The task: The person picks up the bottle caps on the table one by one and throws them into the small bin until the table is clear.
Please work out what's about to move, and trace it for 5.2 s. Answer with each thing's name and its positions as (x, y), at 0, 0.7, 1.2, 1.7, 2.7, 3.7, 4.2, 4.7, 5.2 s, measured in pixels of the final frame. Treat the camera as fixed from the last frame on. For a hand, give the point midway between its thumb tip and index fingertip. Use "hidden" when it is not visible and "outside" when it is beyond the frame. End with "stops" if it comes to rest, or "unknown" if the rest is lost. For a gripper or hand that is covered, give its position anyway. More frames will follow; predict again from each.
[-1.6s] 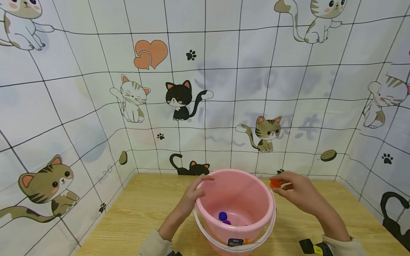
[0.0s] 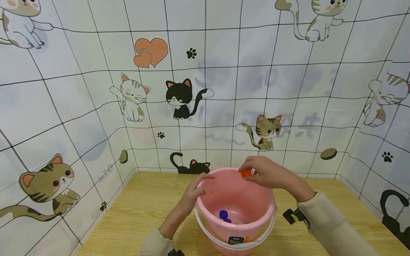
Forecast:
orange bottle cap: (246, 173) (248, 174) (227, 222) stops
right hand: (245, 176) (247, 177) (249, 179) (262, 180) (272, 184) (274, 185) (274, 186) stops

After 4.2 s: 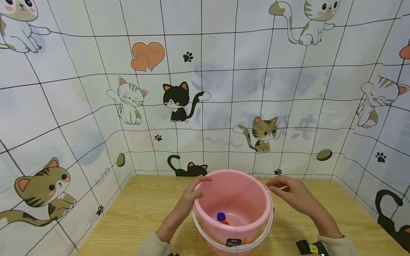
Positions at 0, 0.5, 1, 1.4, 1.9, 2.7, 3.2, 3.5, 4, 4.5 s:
right hand: (270, 187) (269, 188) (268, 189) (268, 190) (265, 191) stops

